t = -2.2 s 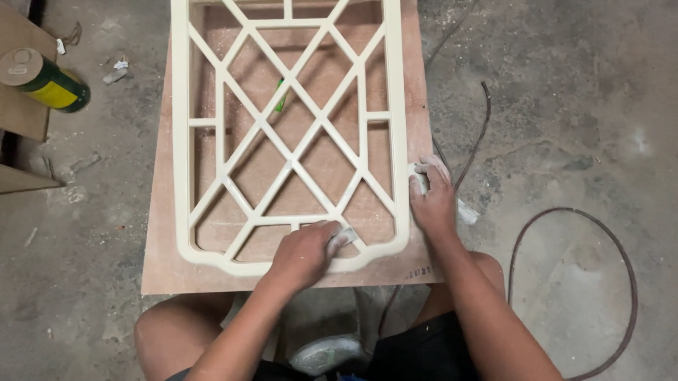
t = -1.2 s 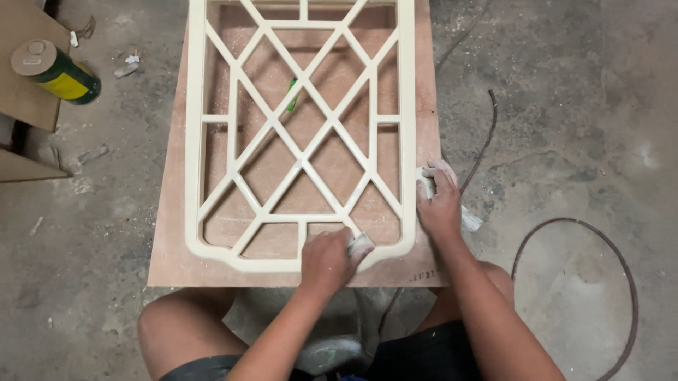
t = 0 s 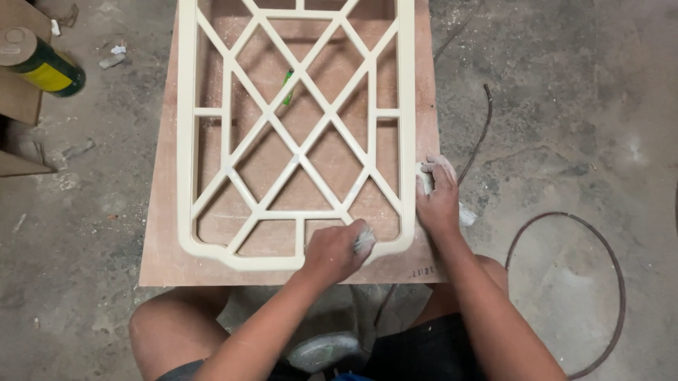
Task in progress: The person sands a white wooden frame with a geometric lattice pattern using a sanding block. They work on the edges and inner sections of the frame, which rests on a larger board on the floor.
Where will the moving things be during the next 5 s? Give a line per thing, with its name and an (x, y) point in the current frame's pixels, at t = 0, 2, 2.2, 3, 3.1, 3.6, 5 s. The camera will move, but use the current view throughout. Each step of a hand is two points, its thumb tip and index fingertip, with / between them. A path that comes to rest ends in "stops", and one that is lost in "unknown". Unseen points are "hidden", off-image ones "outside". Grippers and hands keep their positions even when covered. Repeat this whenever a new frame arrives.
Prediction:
folded grey-white sandpaper piece: (363, 240) (435, 327) (341, 307) (345, 253) (346, 246) (347, 234) (362, 217)
left hand: (370, 247)/(360, 239) (432, 340)/(431, 330) (342, 320)/(345, 304) (341, 256)/(333, 252) (346, 246)/(337, 240) (356, 237)/(346, 230) (397, 283)/(376, 214)
right hand: (418, 176)/(423, 171) (557, 273)/(556, 263) (486, 229)/(489, 214) (424, 223)/(432, 208) stops

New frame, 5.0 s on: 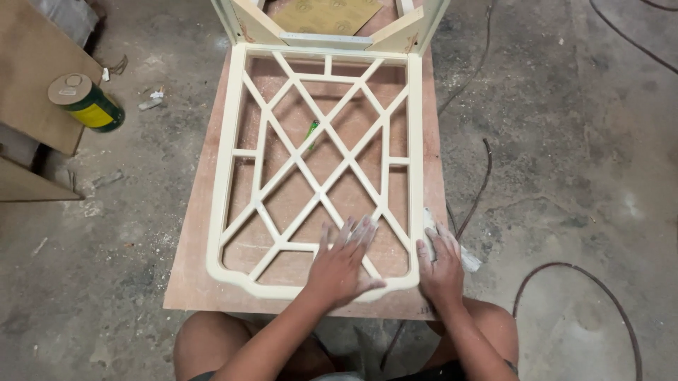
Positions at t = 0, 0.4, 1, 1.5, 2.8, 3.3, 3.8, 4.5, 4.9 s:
folded grey-white sandpaper piece: (362, 231) (353, 236) (358, 242) (370, 226) (359, 264) (361, 265) (369, 273) (360, 235) (355, 240)
left hand: (392, 289)/(375, 229) (389, 292)/(367, 230) (385, 294)/(373, 236) (395, 277)/(382, 223) (354, 283)/(365, 269) (359, 286)/(363, 275) (363, 295)/(368, 282) (354, 255)/(364, 249) (353, 258)/(363, 247)

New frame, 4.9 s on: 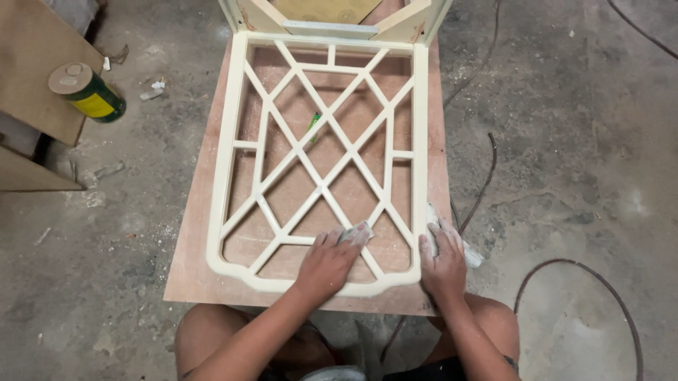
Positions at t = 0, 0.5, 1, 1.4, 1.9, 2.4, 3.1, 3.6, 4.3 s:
folded grey-white sandpaper piece: (358, 234) (366, 210) (359, 273) (349, 295) (373, 302) (374, 236) (373, 231) (385, 218) (373, 235)
left hand: (356, 252)/(366, 241) (362, 237)/(373, 225) (347, 273)/(351, 269) (349, 289)/(343, 275) (350, 298)/(348, 312) (269, 240)/(244, 212) stops
right hand: (421, 236)/(429, 227) (421, 236)/(428, 227) (369, 287)/(369, 271) (358, 308)/(371, 316) (375, 296)/(367, 283) (373, 248)/(371, 229) (382, 249)/(381, 251) (385, 244)/(381, 236) (382, 240)/(370, 224)

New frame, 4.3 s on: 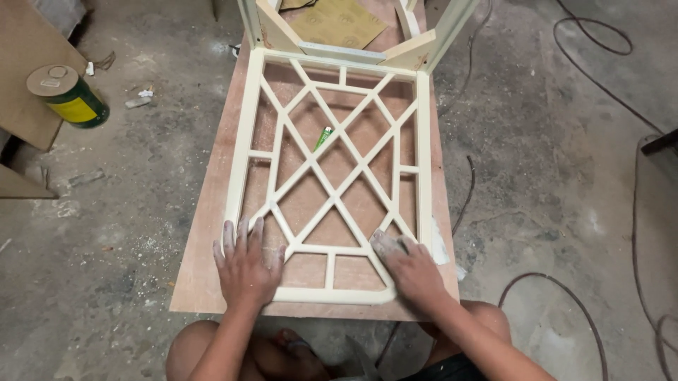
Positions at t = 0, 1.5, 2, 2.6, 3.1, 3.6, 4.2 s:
folded grey-white sandpaper piece: (386, 243) (397, 226) (375, 262) (365, 253) (376, 253) (371, 252) (364, 241)
right hand: (395, 248)/(382, 233) (408, 251)/(385, 234) (394, 272)/(375, 262) (386, 275)/(363, 260) (397, 273)/(365, 248) (396, 279)/(368, 259) (371, 267)/(360, 256)

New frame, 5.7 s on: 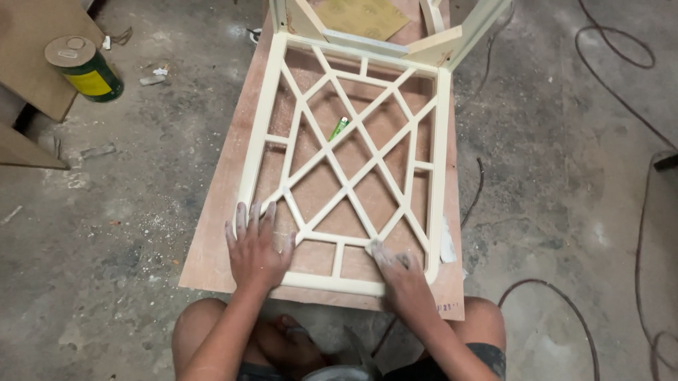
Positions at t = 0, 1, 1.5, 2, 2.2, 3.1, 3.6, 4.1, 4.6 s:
folded grey-white sandpaper piece: (379, 253) (386, 258) (372, 223) (390, 248) (392, 242) (385, 239) (386, 239) (394, 236) (384, 244)
right hand: (387, 270)/(371, 249) (409, 278)/(380, 246) (385, 248)/(366, 220) (399, 270)/(379, 248) (395, 262)/(394, 247) (385, 250)/(390, 245) (385, 246)/(385, 237) (393, 253)/(389, 237) (384, 257)/(371, 243)

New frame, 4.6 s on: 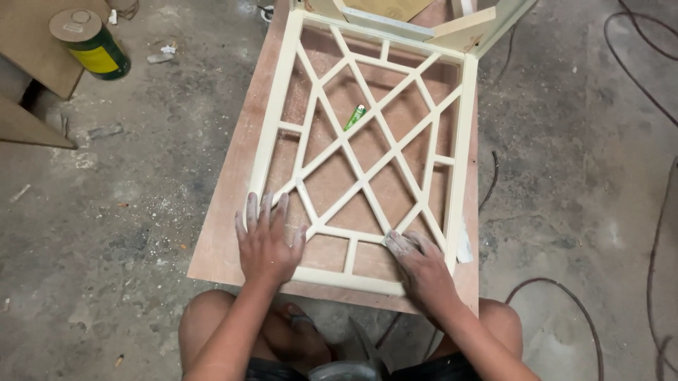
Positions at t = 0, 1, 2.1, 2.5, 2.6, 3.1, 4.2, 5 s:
folded grey-white sandpaper piece: (398, 243) (429, 249) (397, 236) (398, 242) (384, 221) (386, 236) (394, 228) (368, 181)
right hand: (397, 256)/(385, 241) (429, 239)/(425, 239) (394, 253)/(386, 233) (394, 256)/(383, 233) (386, 244)/(376, 221) (409, 266)/(381, 232) (403, 253)/(387, 232) (383, 208)/(358, 178)

